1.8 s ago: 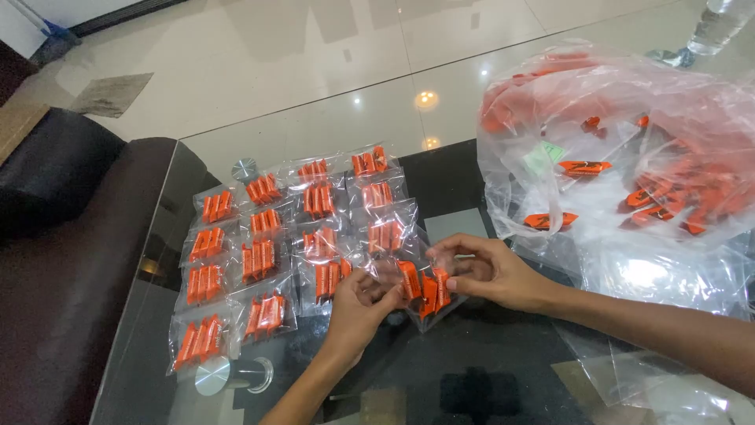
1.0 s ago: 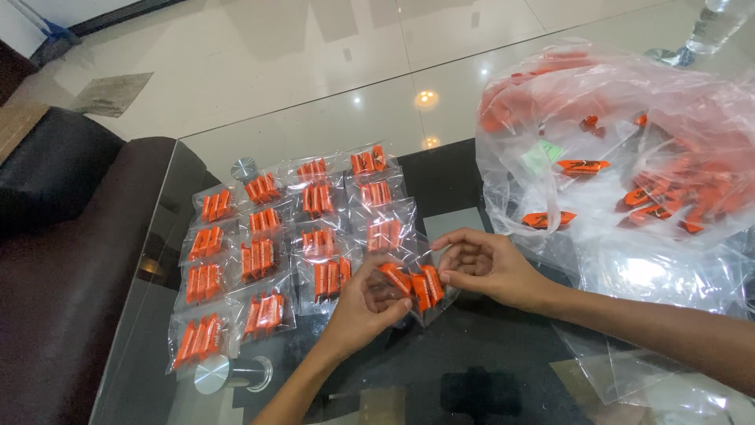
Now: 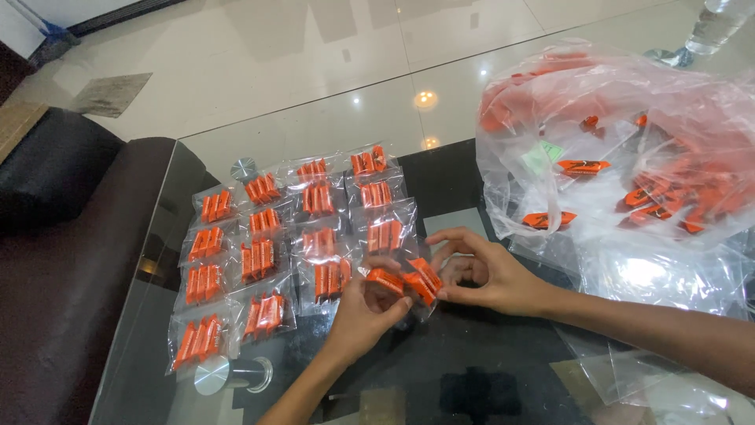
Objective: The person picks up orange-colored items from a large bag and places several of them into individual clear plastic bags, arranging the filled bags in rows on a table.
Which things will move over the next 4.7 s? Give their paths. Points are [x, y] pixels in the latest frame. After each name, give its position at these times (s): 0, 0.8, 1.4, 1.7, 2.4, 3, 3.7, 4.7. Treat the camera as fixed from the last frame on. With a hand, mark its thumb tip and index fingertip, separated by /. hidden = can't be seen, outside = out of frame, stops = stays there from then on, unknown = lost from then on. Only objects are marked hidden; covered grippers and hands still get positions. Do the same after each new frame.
left hand: [411, 299]/[399, 274] [418, 302]/[403, 266] [417, 299]/[397, 277] [417, 297]/[409, 273] [396, 278]/[409, 263] [401, 281]/[396, 256] [412, 290]/[400, 262] [420, 301]/[402, 256]
right hand: [440, 294]/[425, 244] [442, 284]/[429, 249] [441, 297]/[425, 251] [439, 293]/[420, 260] [441, 282]/[431, 255] [442, 275]/[428, 254] [440, 301]/[422, 257] [442, 277]/[428, 248]

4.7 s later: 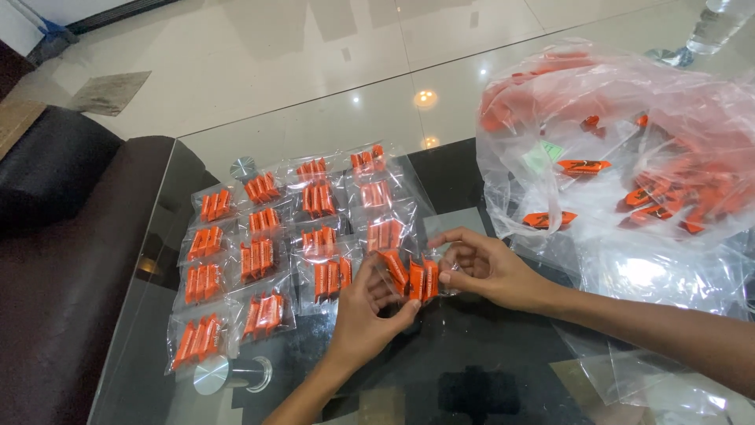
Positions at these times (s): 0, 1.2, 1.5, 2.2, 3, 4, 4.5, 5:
left hand: [420, 301]/[402, 256] [420, 300]/[397, 261] [421, 302]/[404, 265] [418, 300]/[390, 237] [393, 279]/[407, 258] [406, 286]/[398, 266] [395, 278]/[400, 254] [400, 281]/[398, 254]

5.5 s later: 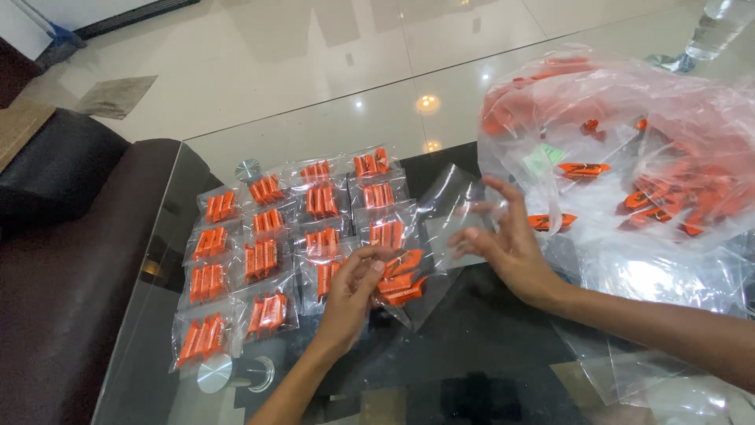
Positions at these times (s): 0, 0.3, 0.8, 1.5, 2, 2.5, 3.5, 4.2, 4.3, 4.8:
clear bag of orange clips: [403, 276] [397, 266] [405, 281] [400, 286] [391, 282] [398, 291] [400, 290] [396, 279] [387, 274] [371, 269]
left hand: [380, 265]/[390, 254] [372, 255]/[373, 246] [394, 276]/[392, 257] [387, 270]/[386, 269] [375, 264]/[373, 270] [393, 271]/[388, 276] [394, 271]/[388, 270] [390, 270]/[380, 253] [380, 267]/[364, 246] [366, 254]/[349, 245]
right hand: [469, 234]/[480, 180] [485, 201]/[464, 221] [464, 251]/[446, 252] [466, 264]/[437, 283] [469, 255]/[456, 249] [483, 279]/[446, 300] [478, 288]/[432, 292] [467, 259]/[434, 262] [478, 237]/[442, 237] [422, 252]/[408, 232]

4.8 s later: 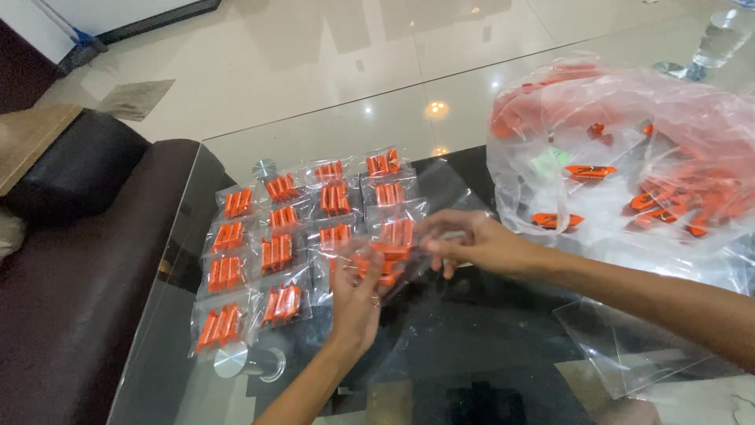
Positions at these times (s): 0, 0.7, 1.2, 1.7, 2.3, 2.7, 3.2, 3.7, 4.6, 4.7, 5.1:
clear bag of orange clips: [385, 264] [427, 263] [396, 239] [394, 245] [396, 246] [401, 245] [404, 249] [403, 253] stops
left hand: [380, 250]/[363, 241] [435, 289]/[413, 242] [401, 262]/[386, 235] [405, 267]/[384, 240] [412, 268]/[395, 236] [385, 252]/[397, 234] [389, 256]/[391, 238] [392, 255]/[388, 231] [384, 256]/[382, 235] [386, 257]/[387, 236] [392, 270]/[382, 236]
right hand: [435, 249]/[421, 230] [426, 221]/[421, 198] [414, 242]/[402, 214] [414, 240]/[409, 220] [418, 235]/[412, 216] [420, 232]/[414, 218] [414, 241]/[406, 220] [412, 238]/[406, 225] [418, 235]/[413, 223] stops

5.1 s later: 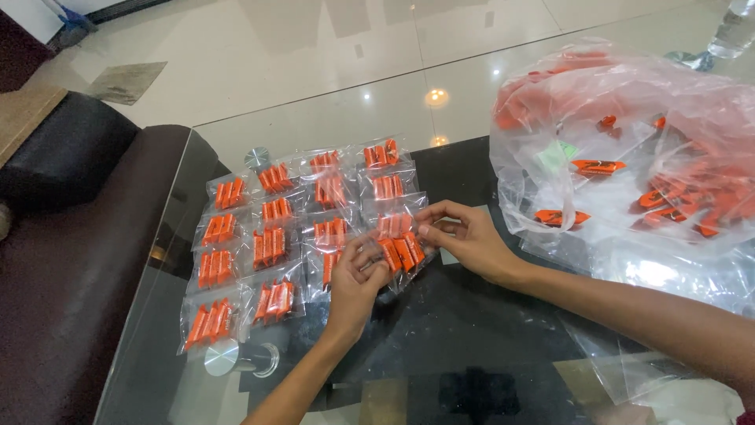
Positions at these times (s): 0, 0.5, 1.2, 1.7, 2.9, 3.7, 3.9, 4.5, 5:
clear bag of orange clips: [401, 253] [400, 252] [398, 247] [399, 245] [402, 254] [408, 261] [402, 263] [407, 276] [405, 270]
left hand: [388, 266]/[377, 231] [389, 272]/[376, 232] [393, 270]/[371, 230] [394, 267]/[370, 233] [393, 266]/[387, 235] [387, 247]/[400, 238] [379, 244]/[391, 231] [389, 256]/[379, 228] [370, 245]/[362, 223]
right hand: [418, 229]/[414, 217] [422, 246]/[413, 222] [419, 242]/[411, 218] [422, 238]/[412, 215] [415, 234]/[410, 232] [410, 240]/[406, 236] [412, 236]/[408, 232] [414, 239]/[410, 237] [420, 233]/[416, 230]

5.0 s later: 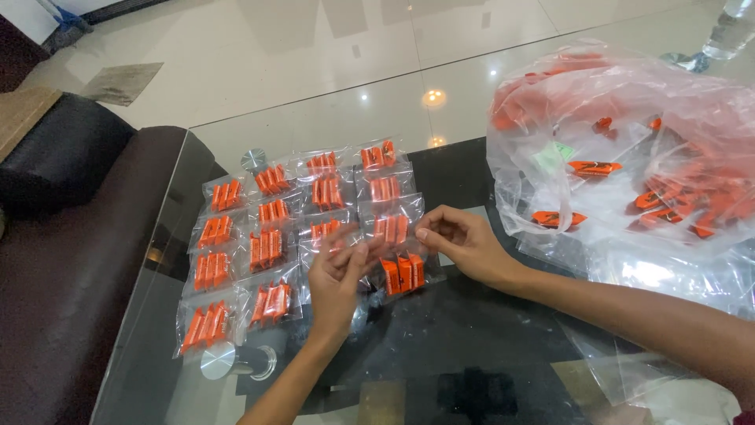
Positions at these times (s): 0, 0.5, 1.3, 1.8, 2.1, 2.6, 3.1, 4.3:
clear bag of orange clips: [402, 272] [393, 255] [363, 307] [341, 305] [351, 309] [337, 295] [331, 297] [330, 316]
left hand: [368, 247]/[359, 225] [361, 242]/[361, 242] [335, 292]/[344, 276] [315, 280]/[326, 266] [328, 285]/[338, 273] [316, 267]/[323, 245] [311, 263]/[320, 248] [337, 251]/[337, 243]
right hand: [417, 235]/[414, 231] [420, 233]/[415, 226] [416, 248]/[412, 244] [417, 245]/[410, 240] [416, 248]/[409, 243] [414, 248]/[409, 244] [411, 264]/[409, 260] [602, 264]/[600, 271]

